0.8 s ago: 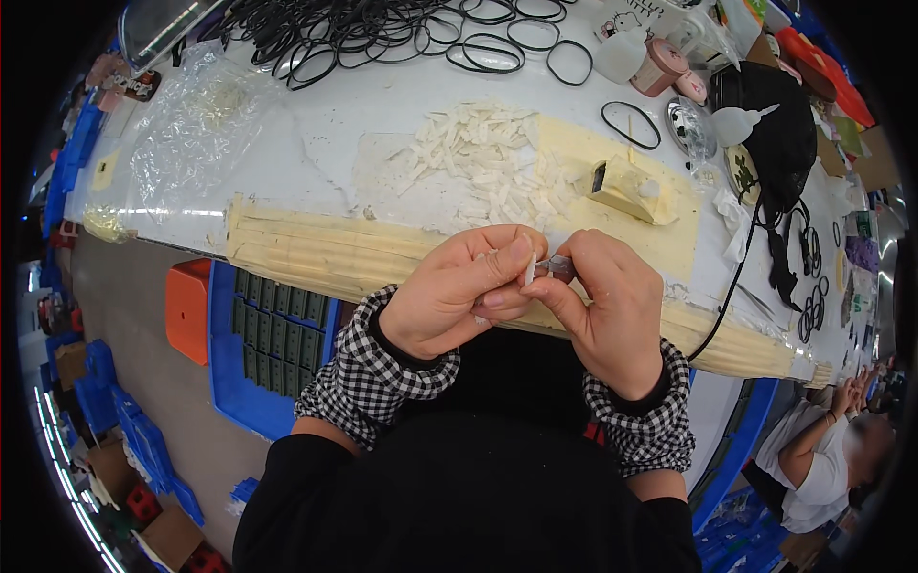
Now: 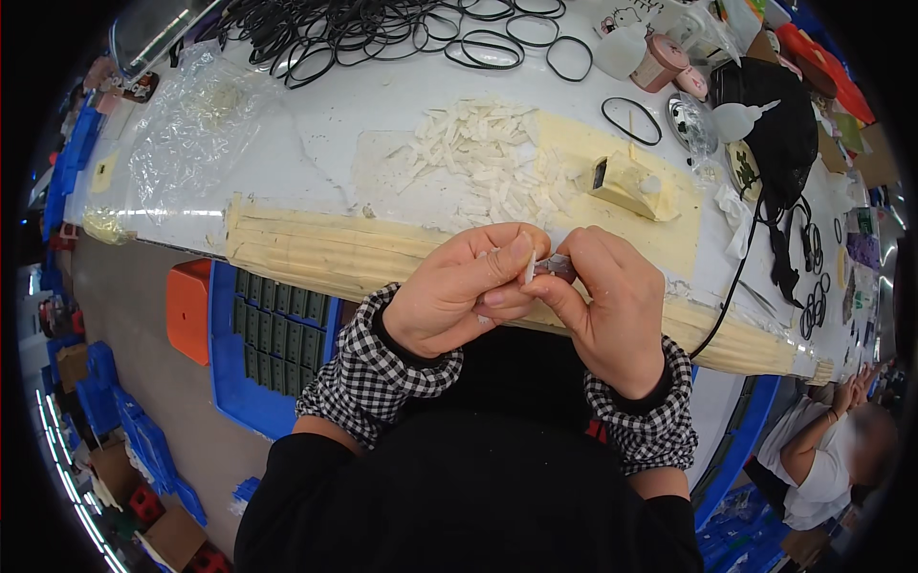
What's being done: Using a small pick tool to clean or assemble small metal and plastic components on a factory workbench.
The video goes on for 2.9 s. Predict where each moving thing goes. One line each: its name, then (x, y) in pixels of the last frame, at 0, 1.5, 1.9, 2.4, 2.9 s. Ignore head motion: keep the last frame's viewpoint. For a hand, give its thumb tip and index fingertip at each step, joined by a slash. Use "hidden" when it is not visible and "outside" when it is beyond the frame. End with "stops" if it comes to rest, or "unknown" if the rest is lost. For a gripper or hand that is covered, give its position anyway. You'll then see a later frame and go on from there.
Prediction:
small metal blade tool: (556, 265) (555, 268) (585, 263) (523, 255) (590, 299)
small white plastic piece: (529, 268) (530, 266) (491, 227) hidden hidden
handful of white plastic pieces: hidden hidden (463, 262) (421, 237) hidden
left hand: (520, 227)/(530, 275) (519, 231)/(530, 271) (474, 195)/(495, 221) (414, 179)/(439, 189) (519, 236)/(538, 247)
right hand: (520, 285)/(570, 273) (526, 282)/(573, 275) (550, 273)/(578, 263) (529, 261)/(528, 248) (544, 261)/(563, 253)

